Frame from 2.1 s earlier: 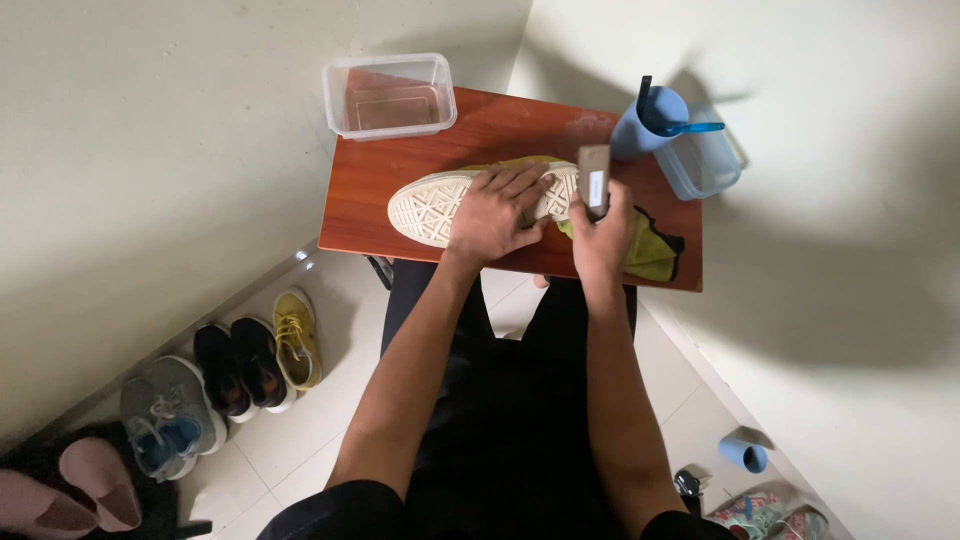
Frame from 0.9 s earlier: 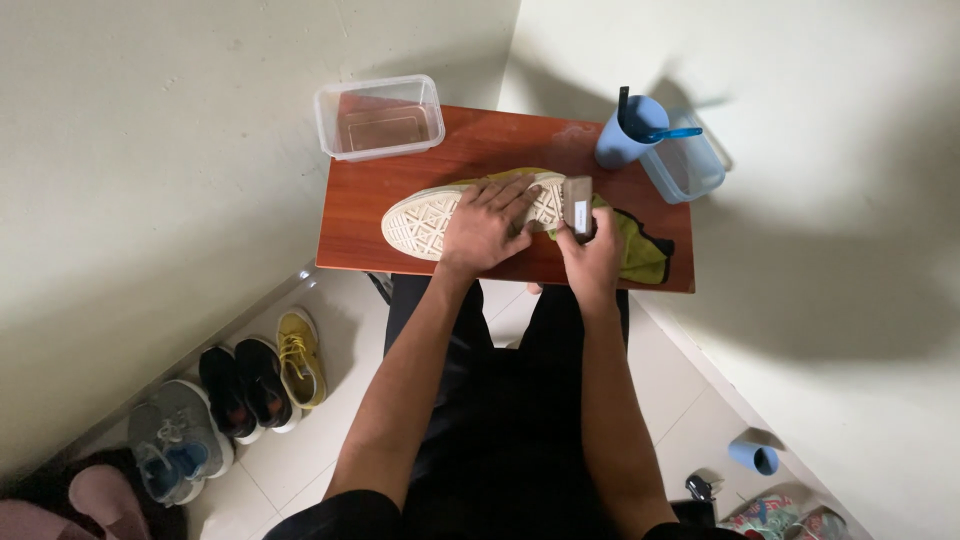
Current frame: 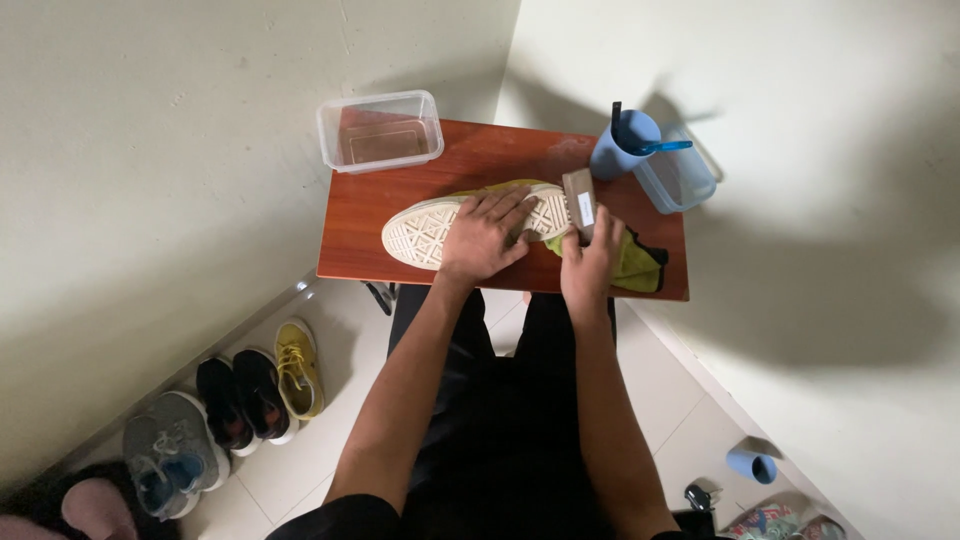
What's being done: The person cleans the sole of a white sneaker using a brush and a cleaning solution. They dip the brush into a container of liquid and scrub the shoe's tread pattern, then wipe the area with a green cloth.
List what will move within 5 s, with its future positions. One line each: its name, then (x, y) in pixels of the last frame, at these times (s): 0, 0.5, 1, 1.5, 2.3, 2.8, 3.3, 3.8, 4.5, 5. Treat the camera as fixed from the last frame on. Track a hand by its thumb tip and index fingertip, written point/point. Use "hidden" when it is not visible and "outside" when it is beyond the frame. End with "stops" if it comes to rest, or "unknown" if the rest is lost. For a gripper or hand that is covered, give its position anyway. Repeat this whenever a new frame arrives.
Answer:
wooden shoe brush with white label: (581, 204) (588, 204) (563, 201) (565, 210) (564, 220) (582, 220) (588, 212) (577, 200) (575, 213) (571, 222)
right hand: (573, 226)/(598, 208) (571, 224)/(601, 211) (555, 222)/(584, 204) (556, 228)/(583, 210) (551, 242)/(571, 233) (565, 238)/(586, 238) (569, 233)/(587, 235) (561, 219)/(577, 214) (562, 232)/(576, 228) (556, 241)/(576, 243)

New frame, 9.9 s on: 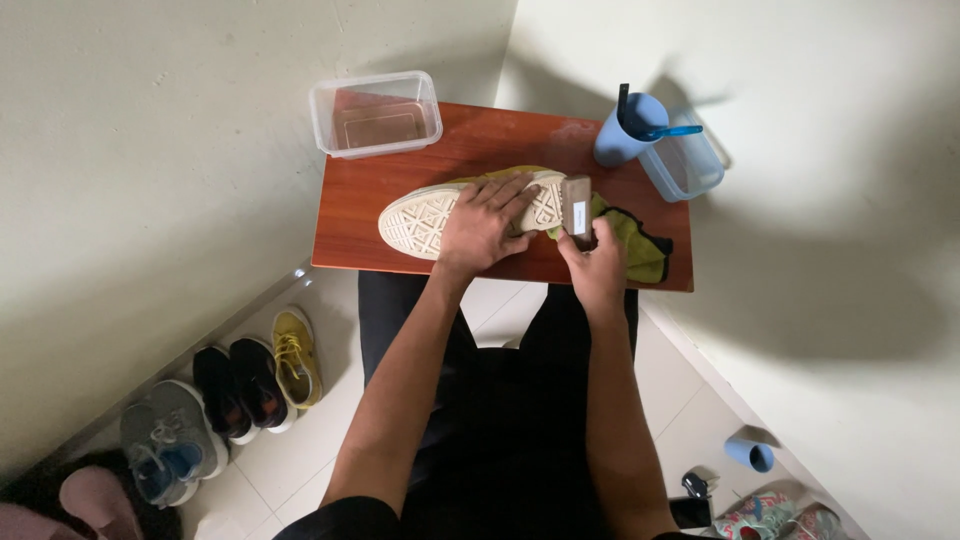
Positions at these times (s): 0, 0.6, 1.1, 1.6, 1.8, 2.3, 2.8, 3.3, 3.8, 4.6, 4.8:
wooden shoe brush with white label: (578, 212) (582, 206) (575, 191) (572, 204) (570, 214) (575, 210) (568, 193) (574, 224) (576, 224) (595, 200) (596, 186)
left hand: (532, 234)/(535, 189) (532, 233)/(535, 190) (536, 232)/(541, 202) (538, 228)/(536, 207) stops
right hand: (558, 234)/(580, 241) (566, 227)/(586, 228) (558, 214)/(585, 197) (553, 227)/(579, 214) (554, 229)/(580, 213) (556, 232)/(580, 221) (556, 215)/(581, 202) (560, 246)/(584, 235) (562, 244)/(585, 231) (577, 221)/(595, 225) (577, 203)/(595, 212)

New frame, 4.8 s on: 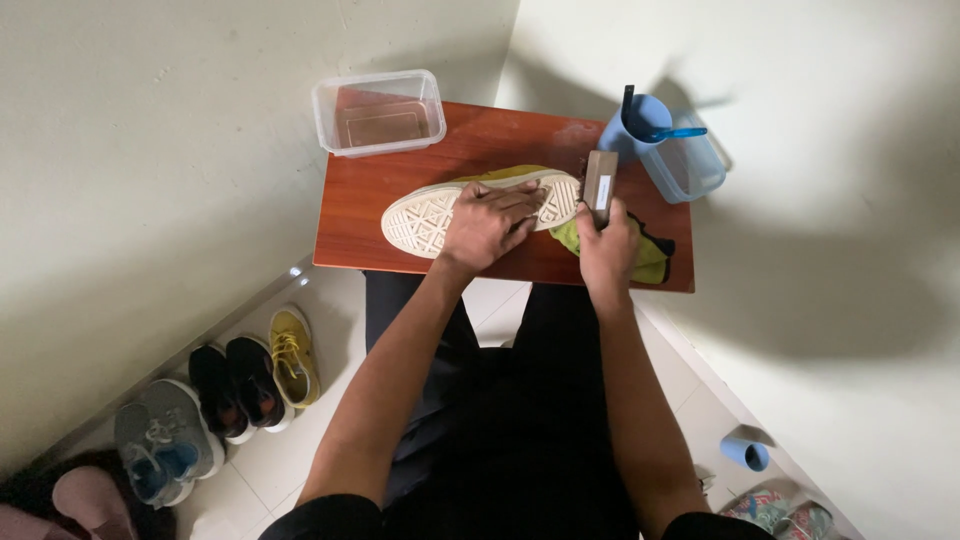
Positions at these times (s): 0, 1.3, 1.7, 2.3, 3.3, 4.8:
wooden shoe brush with white label: (600, 187) (600, 169) (584, 226) (577, 223) (568, 181) (578, 176)
right hand: (581, 204)/(598, 213) (579, 187)/(595, 200) (561, 242)/(580, 250) (556, 242)/(579, 247) (559, 201)/(576, 192) (564, 200)/(581, 198)

